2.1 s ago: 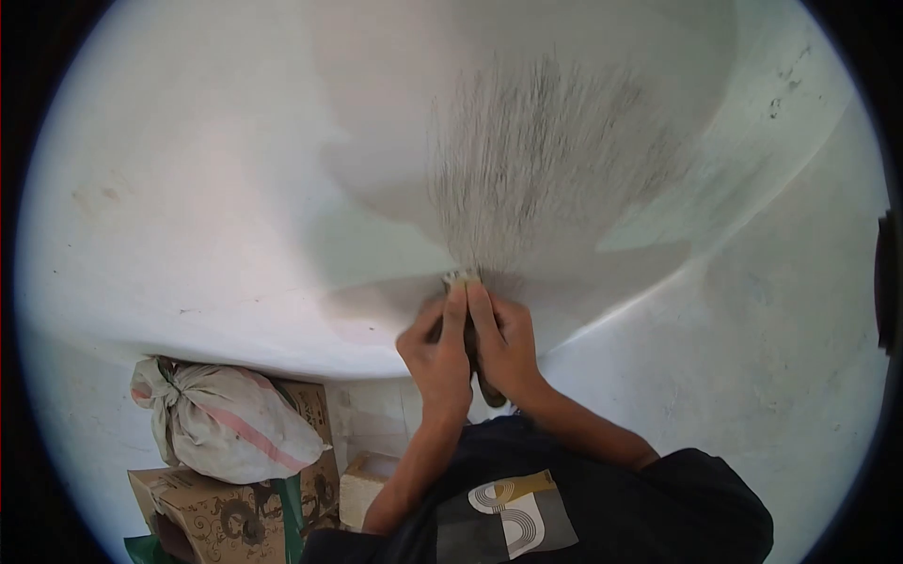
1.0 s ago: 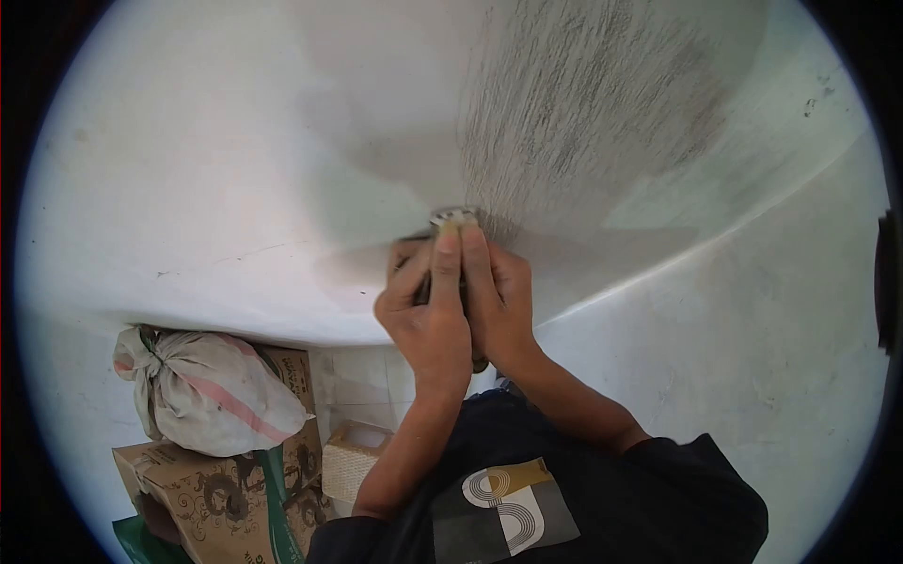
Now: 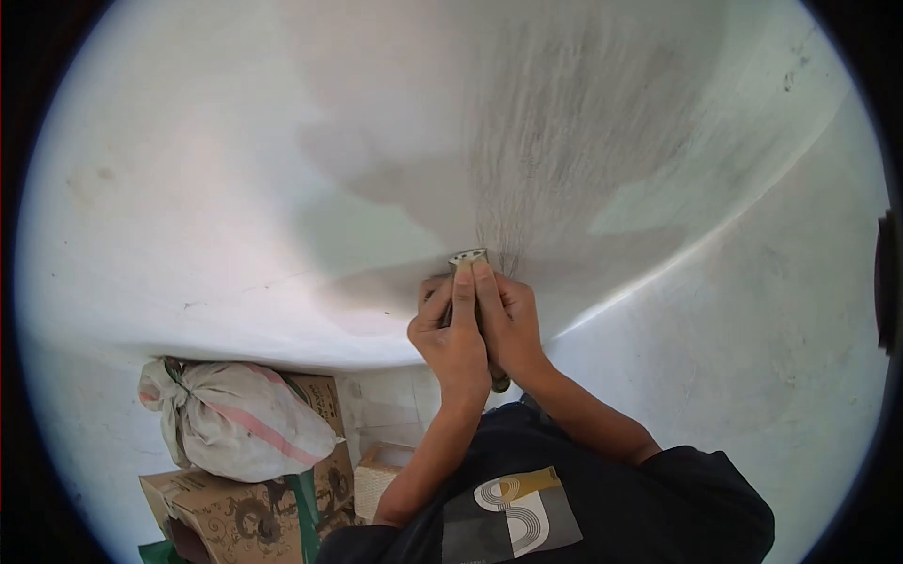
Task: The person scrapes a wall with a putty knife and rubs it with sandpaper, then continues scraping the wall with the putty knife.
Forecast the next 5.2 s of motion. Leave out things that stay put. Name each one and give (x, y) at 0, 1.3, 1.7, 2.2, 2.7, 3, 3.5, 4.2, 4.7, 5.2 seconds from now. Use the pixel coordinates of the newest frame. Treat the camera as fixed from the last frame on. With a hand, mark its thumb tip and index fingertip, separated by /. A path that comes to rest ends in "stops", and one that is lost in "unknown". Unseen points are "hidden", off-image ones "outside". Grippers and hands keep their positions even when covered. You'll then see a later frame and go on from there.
worn putty knife (hand scraper): (476, 299) (483, 306) (488, 310) (493, 306) (482, 304) (484, 288) (492, 330) (487, 310) stops
small curled sandpaper piece: (446, 314) (460, 322) (466, 325) (468, 322) (452, 316) (454, 308) (472, 339) (474, 331) (477, 333) hidden
left hand: (458, 274)/(470, 278) (475, 285)/(483, 292) (480, 293)/(490, 302) (483, 286)/(492, 293) (469, 280)/(479, 278) (471, 269)/(485, 275) (486, 316)/(495, 326) (483, 305)/(493, 313) (486, 301)/(492, 310) (492, 307)/(502, 322)
right hand: (476, 257)/(460, 279) (490, 278)/(475, 300) (494, 287)/(483, 311) (497, 278)/(487, 300) (486, 265)/(476, 285) (488, 262)/(475, 289) (505, 355)/(498, 370) (495, 318)/(484, 330) (497, 320)/(486, 329) (501, 323)/(490, 329)

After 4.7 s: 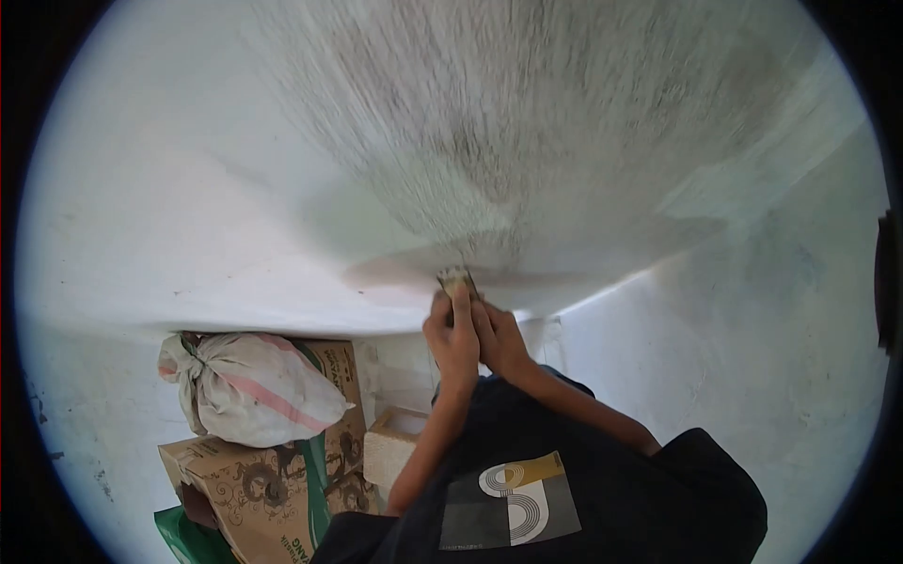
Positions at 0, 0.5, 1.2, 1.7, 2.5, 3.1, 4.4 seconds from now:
worn putty knife (hand scraper): (461, 296) (469, 294) (485, 299) (483, 298) (497, 289) (497, 298) (481, 295)
left hand: (456, 284)/(468, 291) (466, 290)/(481, 305) (482, 292)/(490, 304) (480, 291)/(489, 310) (500, 288)/(506, 307) (497, 293)/(502, 313) (482, 289)/(484, 301)
right hand: (471, 304)/(464, 311) (477, 307)/(469, 311) (495, 307)/(487, 315) (492, 306)/(484, 313) (512, 298)/(498, 318) (508, 302)/(499, 319) (488, 298)/(485, 323)

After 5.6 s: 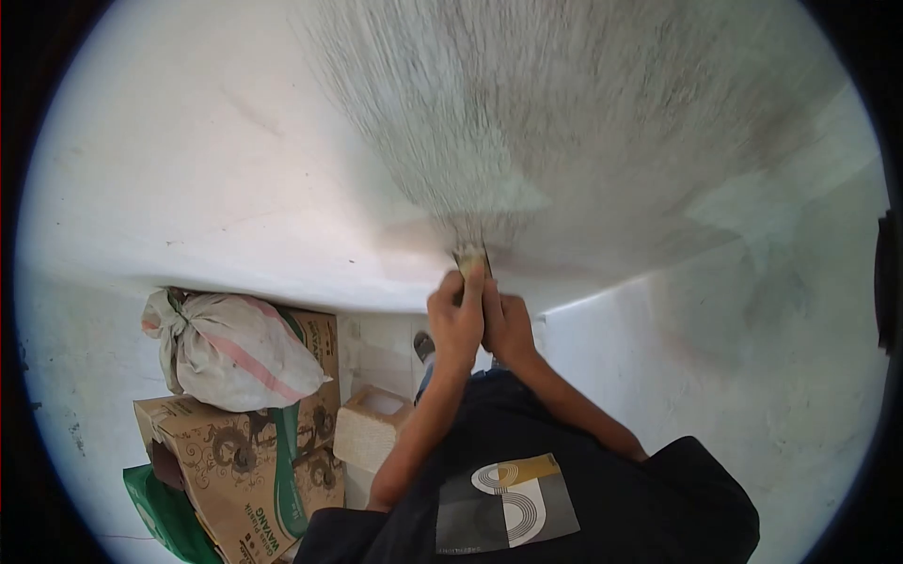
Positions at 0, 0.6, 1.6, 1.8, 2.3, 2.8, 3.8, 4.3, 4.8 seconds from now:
worn putty knife (hand scraper): (477, 274) (460, 252) (462, 261) (466, 260) (471, 284) (470, 282) (474, 280) (472, 280) (505, 318)
left hand: (475, 266)/(477, 287) (459, 251)/(470, 270) (458, 255)/(472, 275) (463, 254)/(475, 284) (469, 278)/(480, 300) (469, 279)/(479, 296) (471, 275)/(477, 291) (468, 271)/(474, 295) (417, 343)/(434, 343)
right hand: (487, 279)/(480, 311) (475, 276)/(468, 317) (473, 277)/(467, 313) (480, 294)/(473, 328) (479, 297)/(470, 328) (479, 293)/(473, 320) (478, 287)/(474, 311) (480, 286)/(476, 311) (512, 322)/(510, 357)

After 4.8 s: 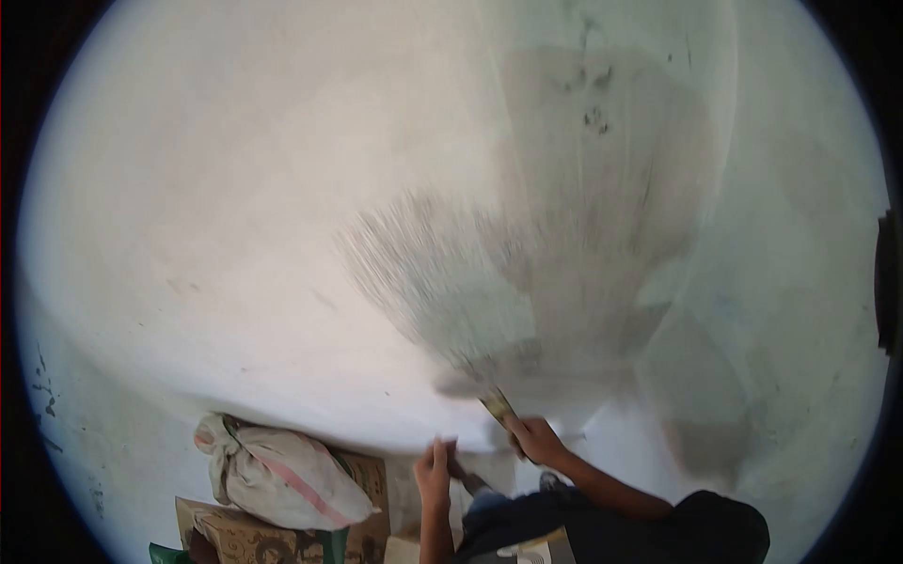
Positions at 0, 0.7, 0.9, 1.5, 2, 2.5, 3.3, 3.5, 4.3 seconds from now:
worn putty knife (hand scraper): (504, 417) (541, 563) outside outside outside outside outside (447, 507) (481, 379)
small curled sandpaper piece: (453, 464) outside outside outside hidden hidden outside hidden hidden
left hand: (438, 442)/(453, 444) outside/(461, 558) outside outside outside outside outside (381, 515)/(391, 499) (475, 375)/(495, 388)
right hand: (509, 419)/(515, 447) outside outside outside outside outside outside (446, 496)/(443, 504) (484, 375)/(482, 386)

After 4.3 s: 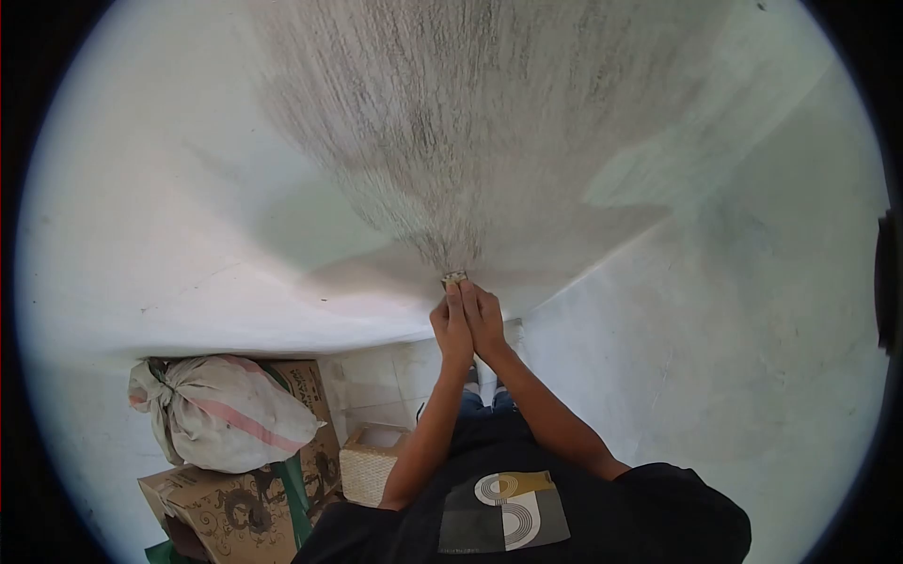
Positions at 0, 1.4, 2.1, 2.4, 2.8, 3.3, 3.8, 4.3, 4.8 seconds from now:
worn putty knife (hand scraper): (457, 286) (439, 282) (426, 276) (425, 282) (436, 288) (439, 283) (436, 283) (439, 284) (459, 282)
left hand: (451, 282)/(472, 296) (430, 281)/(453, 292) (420, 282)/(441, 300) (422, 293)/(440, 310) (429, 282)/(446, 294) (435, 283)/(455, 296) (431, 284)/(448, 295) (436, 285)/(453, 302) (454, 288)/(469, 301)
right hand: (464, 282)/(457, 293) (441, 274)/(437, 287) (430, 279)/(430, 292) (433, 293)/(432, 307) (442, 282)/(436, 298) (445, 284)/(441, 297) (443, 285)/(439, 297) (447, 293)/(445, 306) (463, 283)/(455, 297)

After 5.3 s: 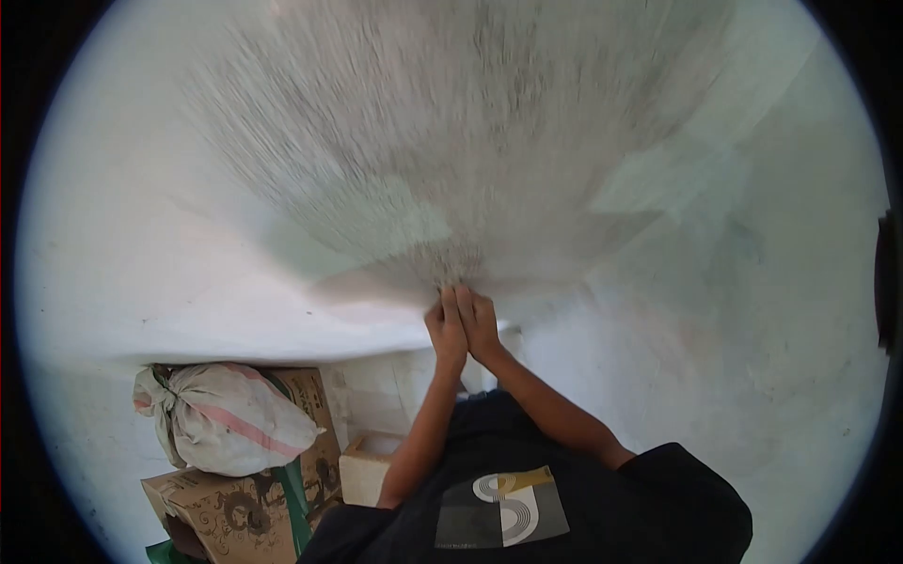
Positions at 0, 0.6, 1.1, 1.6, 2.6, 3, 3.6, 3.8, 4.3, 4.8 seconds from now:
worn putty knife (hand scraper): (451, 290) (431, 290) (425, 290) (427, 300) (424, 297) (432, 299) (419, 303) (405, 301) stops
left hand: (448, 291)/(466, 300) (422, 287)/(448, 306) (416, 295)/(439, 312) (419, 299)/(441, 317) (417, 301)/(438, 319) (424, 300)/(442, 317) (409, 302)/(432, 316) (396, 299)/(419, 315) (402, 306)/(421, 317) (397, 301)/(416, 313)
right hand: (456, 292)/(453, 304) (434, 290)/(431, 303) (428, 290)/(424, 309) (430, 299)/(425, 319) (424, 300)/(418, 309) (432, 301)/(429, 314) (418, 301)/(418, 318) (406, 300)/(408, 318) stops

